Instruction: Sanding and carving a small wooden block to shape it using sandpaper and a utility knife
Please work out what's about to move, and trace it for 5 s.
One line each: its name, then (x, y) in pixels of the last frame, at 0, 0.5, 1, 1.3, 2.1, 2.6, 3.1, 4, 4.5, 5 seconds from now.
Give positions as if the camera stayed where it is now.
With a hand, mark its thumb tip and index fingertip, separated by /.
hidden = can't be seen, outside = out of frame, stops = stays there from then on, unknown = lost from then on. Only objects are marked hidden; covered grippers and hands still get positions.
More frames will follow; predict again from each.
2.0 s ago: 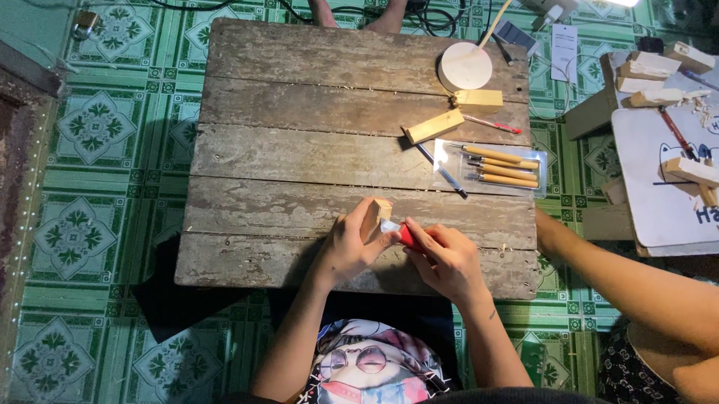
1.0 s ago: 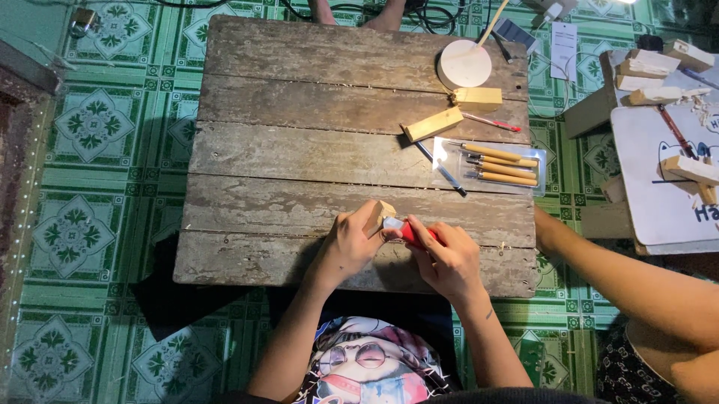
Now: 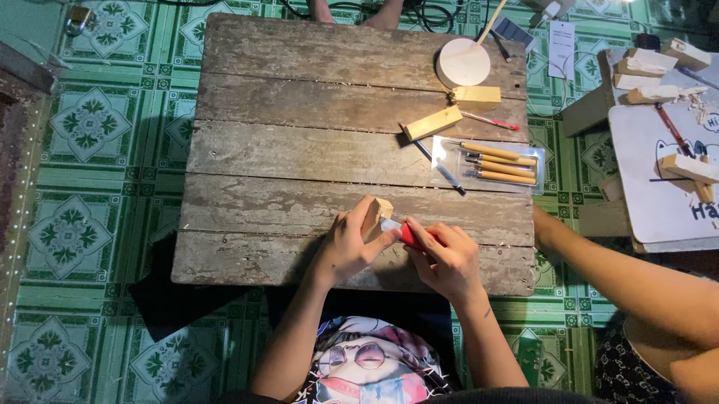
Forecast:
small wooden block with carved end: (377, 215) (379, 218) (378, 218) (379, 218) (382, 216) (383, 215) (385, 216) (347, 216) (360, 225) (337, 219)
red utility knife: (410, 236) (409, 237) (409, 237) (409, 237) (412, 233) (414, 230) (423, 225) (405, 235) (442, 225) (461, 211)
left hand: (401, 230)/(372, 227) (404, 231)/(376, 228) (402, 233)/(380, 223) (402, 236)/(378, 226) (402, 227)/(377, 228) (403, 223)/(378, 229) (406, 225)/(380, 227) (373, 217)/(357, 210) (380, 245)/(357, 222) (356, 235)/(330, 213)
right hand: (408, 246)/(406, 221) (409, 248)/(405, 224) (410, 248)/(406, 223) (409, 249)/(406, 224) (414, 243)/(410, 220) (414, 242)/(414, 218) (422, 238)/(427, 212) (407, 239)/(409, 221) (429, 230)/(448, 202) (448, 226)/(456, 198)

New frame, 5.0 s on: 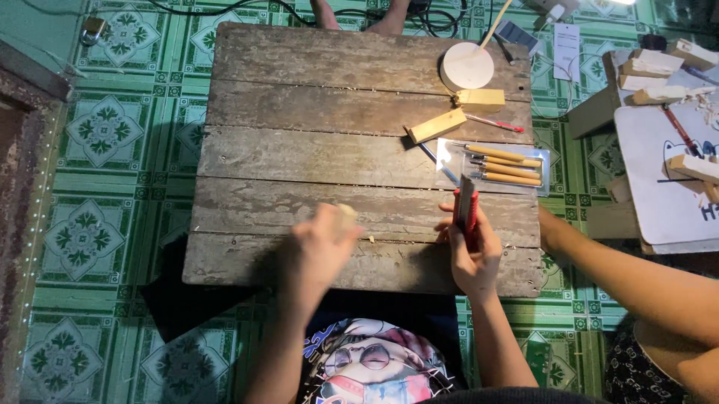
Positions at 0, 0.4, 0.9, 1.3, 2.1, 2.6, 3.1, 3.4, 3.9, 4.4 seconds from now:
small wooden block with carved end: (343, 220) (305, 221) (295, 182) (366, 152) (385, 155) stops
red utility knife: (466, 211) (462, 199) (453, 192) (424, 157) (417, 173) stops
left hand: (362, 236)/(336, 214) (323, 243)/(305, 231) (323, 192)/(296, 169) (383, 167)/(378, 143) (405, 177)/(394, 148) (408, 177)/(396, 153) (409, 169)/(381, 163) (408, 163)/(383, 164) (404, 174)/(385, 159) (406, 172)/(385, 163)
right hand: (453, 226)/(460, 198) (460, 214)/(451, 193) (450, 207)/(441, 189) (424, 173)/(421, 146) (416, 186)/(418, 159) (417, 186)/(418, 159) (419, 185)/(420, 159) (419, 182)/(421, 156) (416, 187)/(416, 162) (415, 188)/(416, 163)

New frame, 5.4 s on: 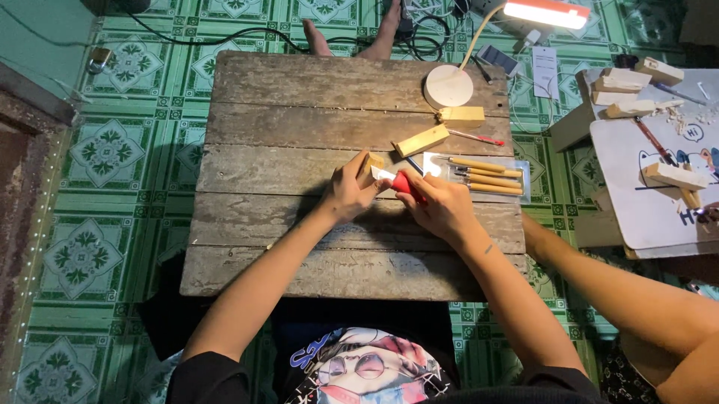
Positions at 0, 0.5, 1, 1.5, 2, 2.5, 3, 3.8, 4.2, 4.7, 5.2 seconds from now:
red utility knife: (402, 183) (402, 180) (401, 183) (402, 182) (404, 181) (404, 182) (404, 181) (437, 167) (501, 190) (665, 229) (710, 221)
left hand: (395, 180)/(373, 174) (394, 177)/(378, 171) (393, 181)/(377, 170) (394, 177)/(374, 169) (394, 176)/(369, 170) (394, 177)/(372, 174) (394, 179)/(375, 168) (398, 164)/(380, 167) (367, 159)/(373, 164) (360, 163)/(370, 156) (362, 164)/(375, 150)
right hand: (402, 195)/(401, 172) (403, 193)/(404, 171) (399, 195)/(400, 173) (401, 194)/(403, 172) (403, 193)/(404, 169) (402, 194)/(401, 172) (402, 194)/(401, 169) (423, 178)/(441, 158) (493, 199)/(490, 182) (654, 252)/(643, 228) (666, 243)/(643, 220)

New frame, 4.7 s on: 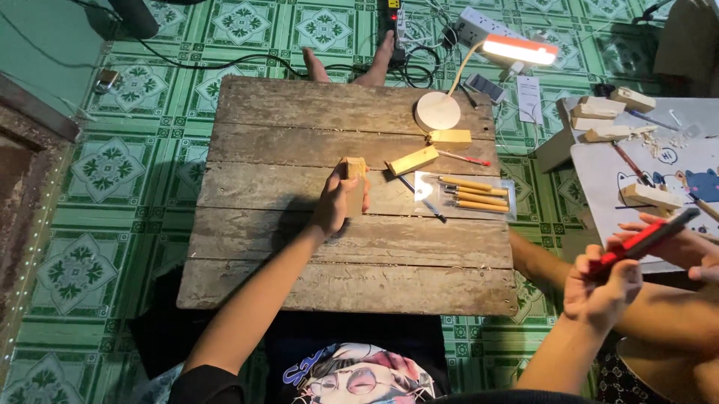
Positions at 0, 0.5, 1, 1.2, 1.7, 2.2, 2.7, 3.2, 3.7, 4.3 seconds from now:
small wooden block with carved end: (355, 185) (357, 183) (377, 191) (376, 188) (389, 186) (387, 196) (377, 206) (387, 208) (376, 188) (370, 193)
red utility knife: (640, 241) (680, 234) hidden hidden hidden hidden hidden hidden hidden hidden
left hand: (356, 179)/(366, 173) (358, 179)/(371, 167) (384, 206)/(386, 177) (381, 200)/(380, 172) (278, 160)/(275, 162) (137, 222)/(121, 183) (378, 199)/(382, 168) (371, 197)/(386, 164) (359, 161)/(363, 158) (358, 177)/(360, 169)
right hand: (631, 263)/(622, 240) (643, 254)/(621, 233) (375, 209)/(381, 153) (375, 203)/(374, 171) (382, 205)/(385, 180) (391, 211)/(374, 183) (377, 226)/(368, 198) (391, 212)/(370, 203) (371, 190)/(371, 171) (374, 192)/(380, 161)

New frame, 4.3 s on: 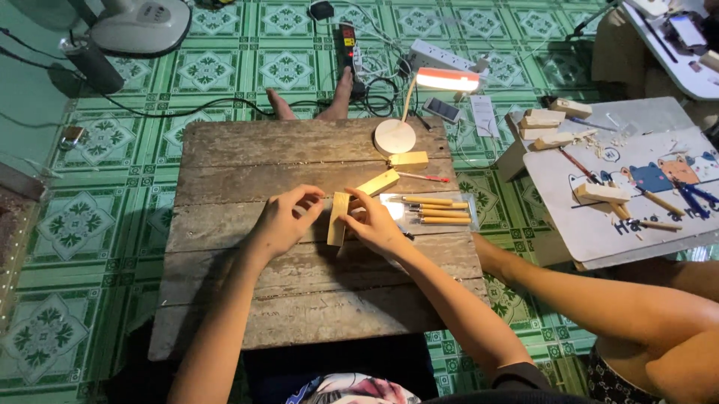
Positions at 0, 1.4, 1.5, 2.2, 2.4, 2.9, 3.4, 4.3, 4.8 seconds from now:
small wooden block with carved end: (338, 219) (333, 219) (333, 218) (336, 218) (335, 214) (336, 207) (339, 208) (320, 201) (314, 201)
left hand: (321, 205)/(323, 197) (307, 395)/(304, 375) (310, 402)/(297, 395) (352, 236)/(327, 203) (330, 232)/(324, 218) (322, 222)/(331, 197) (336, 207)/(340, 189) (319, 195)/(315, 182) (313, 197)/(306, 185)
right hand: (342, 217)/(345, 187) (338, 225)/(336, 203) (337, 220)/(341, 214) (401, 179)/(368, 169) (388, 185)/(373, 173) (351, 220)/(354, 194) (358, 209)/(357, 194) (390, 225)/(397, 207) (392, 241)/(393, 207)

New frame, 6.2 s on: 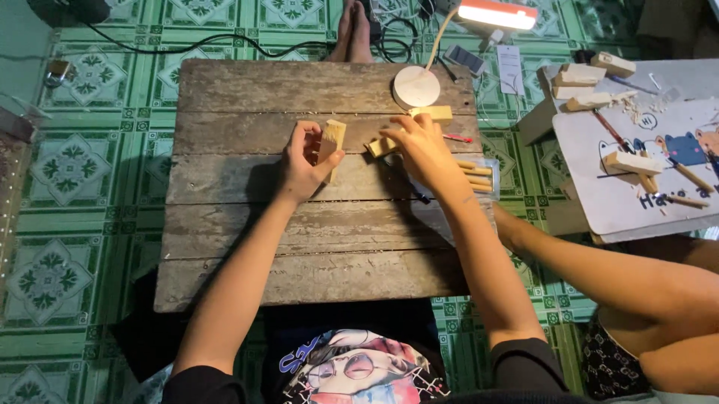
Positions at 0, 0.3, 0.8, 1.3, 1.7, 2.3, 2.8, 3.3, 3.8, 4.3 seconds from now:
small wooden block with carved end: (331, 149) (330, 149) (336, 150) (345, 152) (342, 155) (344, 152) (353, 154) (358, 161) stops
long yellow wooden block: (388, 144) (386, 124) stops
left hand: (342, 153)/(318, 134) (339, 152)/(319, 134) (346, 157)/(342, 135) (343, 160)/(338, 133) (339, 153)/(335, 146) (344, 166)/(339, 139) (351, 168)/(351, 143) (355, 176)/(354, 149) (357, 174)/(356, 149) (360, 172)/(355, 144)
right hand: (397, 146)/(385, 138) (392, 134)/(383, 119) (355, 164)/(353, 118) (366, 159)/(368, 131) (362, 164)/(360, 138) (362, 165)/(370, 128) (365, 164)/(373, 135) (357, 173)/(367, 142) (358, 169)/(360, 138) (365, 162)/(365, 136)

